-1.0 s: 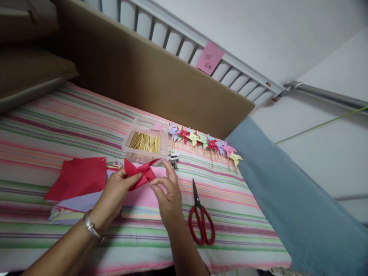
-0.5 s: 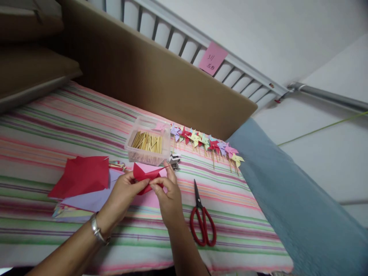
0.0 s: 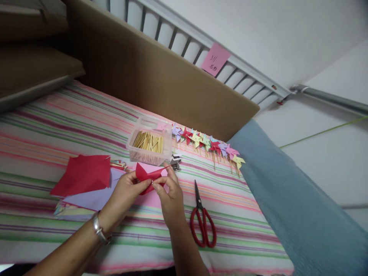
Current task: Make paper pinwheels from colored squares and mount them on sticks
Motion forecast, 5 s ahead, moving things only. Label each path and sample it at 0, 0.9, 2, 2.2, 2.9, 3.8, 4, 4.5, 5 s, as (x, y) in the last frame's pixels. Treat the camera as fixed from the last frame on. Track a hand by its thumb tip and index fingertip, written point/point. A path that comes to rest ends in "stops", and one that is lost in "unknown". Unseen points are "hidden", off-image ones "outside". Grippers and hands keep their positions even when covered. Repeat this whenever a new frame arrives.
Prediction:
red paper pinwheel: (149, 177) (151, 181) (152, 184) (152, 183) (141, 170) (125, 185) (130, 182) (149, 196) (162, 197)
thin wooden stick: hidden hidden hidden hidden hidden hidden (148, 137) (169, 187) hidden
left hand: (154, 179)/(154, 176) (157, 184)/(156, 180) (158, 185)/(155, 184) (159, 185)/(158, 181) (144, 171)/(143, 173) (128, 184)/(129, 183) (135, 181)/(134, 182) (153, 198)/(149, 198) (162, 195)/(162, 196)
right hand: (155, 184)/(153, 185) (155, 185)/(156, 186) (157, 185)/(159, 186) (158, 185)/(160, 183) (167, 181)/(166, 174) (146, 144)/(148, 141) (145, 134)/(147, 134) (170, 175)/(169, 176) (166, 185)/(164, 182)

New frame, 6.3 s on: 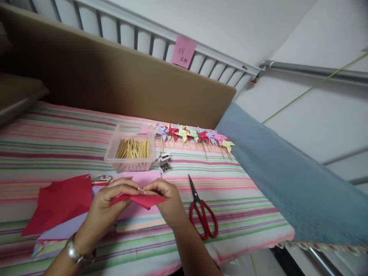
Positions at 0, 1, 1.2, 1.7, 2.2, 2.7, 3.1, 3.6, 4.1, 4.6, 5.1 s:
red paper pinwheel: (140, 200) (140, 195) (140, 195) (139, 194) (136, 192) (137, 193) (137, 193) (137, 193) (138, 194) (138, 193) (132, 185)
thin wooden stick: (149, 192) (147, 189) (147, 189) (147, 187) (147, 185) hidden hidden hidden hidden hidden (146, 187)
left hand: (134, 195)/(139, 194) (137, 193)/(136, 194) (137, 193)/(136, 193) (137, 192)/(135, 194) (134, 191)/(132, 190) (135, 192)/(131, 191) (136, 191)/(132, 192) (132, 190)/(132, 191) (132, 191)/(131, 192) (132, 190)/(131, 190) (132, 184)/(128, 177)
right hand: (142, 192)/(143, 192) (147, 191)/(141, 191) (147, 191)/(140, 191) (146, 192)/(140, 193) (146, 191)/(138, 188) (145, 191)/(138, 186) (144, 190)/(138, 189) (146, 192)/(138, 188) (145, 190)/(137, 191) (146, 191)/(137, 190) (147, 192)/(142, 187)

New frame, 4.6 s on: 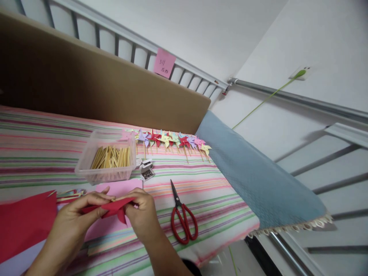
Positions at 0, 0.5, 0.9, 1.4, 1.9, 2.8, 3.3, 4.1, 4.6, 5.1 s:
red paper pinwheel: (114, 206) (108, 198) (99, 193) (97, 193) (101, 188) (105, 185) (108, 180) (113, 176) stops
thin wooden stick: hidden (124, 199) (122, 209) (121, 209) (123, 205) (123, 203) (122, 201) (124, 199) stops
left hand: (108, 204)/(106, 203) (107, 197)/(103, 190) (97, 193)/(95, 188) (95, 193)/(92, 189) (89, 189)/(85, 175) (80, 192)/(90, 183) (105, 202)/(110, 197) (108, 211)/(114, 199) (108, 214)/(116, 206) (105, 212)/(112, 209)
right hand: (123, 203)/(113, 203) (124, 204)/(119, 199) (125, 208)/(116, 212) (123, 208)/(116, 216) (121, 204)/(123, 209) (123, 206)/(124, 210) (121, 204)/(123, 207) (125, 201)/(125, 204) stops

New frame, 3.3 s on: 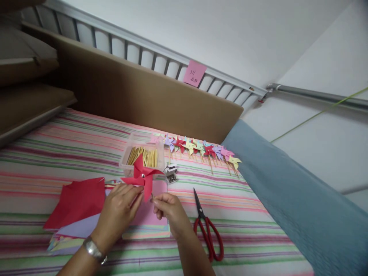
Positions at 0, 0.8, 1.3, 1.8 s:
left hand: (141, 195)/(144, 191) (144, 203)/(150, 194) (145, 205)/(152, 201) (143, 203)/(149, 202)

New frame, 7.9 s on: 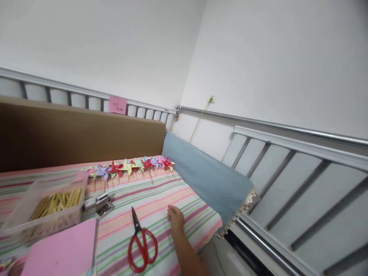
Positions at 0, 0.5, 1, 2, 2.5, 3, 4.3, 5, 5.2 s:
red paper square with diagonal slits: hidden outside outside outside outside outside outside outside (15, 267)
right hand: (171, 201)/(170, 202) (85, 208)/(85, 204) (81, 228)/(77, 227) (51, 265)/(51, 253) (42, 270)/(46, 257) (57, 261)/(49, 259) (55, 258)/(48, 258) (39, 244)/(23, 264) (43, 245)/(46, 250)

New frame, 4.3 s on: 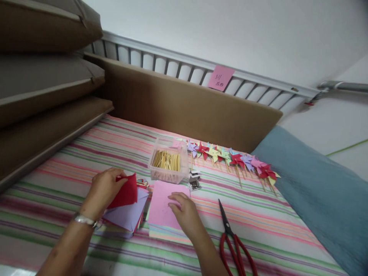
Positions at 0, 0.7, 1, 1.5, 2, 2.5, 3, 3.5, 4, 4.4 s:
red paper square with diagonal slits: (123, 192) (157, 211) (167, 202) (169, 195) (154, 183) (141, 176) (134, 179) (119, 180) (136, 181) (142, 181)
red-handled scissors: (232, 240) (232, 240) (232, 240) (232, 240) (232, 240) (230, 239) (213, 236) (193, 232) (170, 228) (170, 231)
left hand: (127, 177)/(128, 178) (158, 194)/(155, 195) (161, 184)/(161, 183) (173, 194)/(173, 189) (158, 183)/(155, 180) (146, 176)/(146, 174) (141, 179)/(142, 173) (128, 174)/(132, 172) (141, 178)/(140, 178) (145, 178)/(145, 178)
right hand: (171, 202)/(166, 198) (178, 195)/(164, 198) (176, 194)/(174, 197) (177, 192)/(176, 193) (178, 197)/(177, 190) (230, 237)/(228, 230) unknown

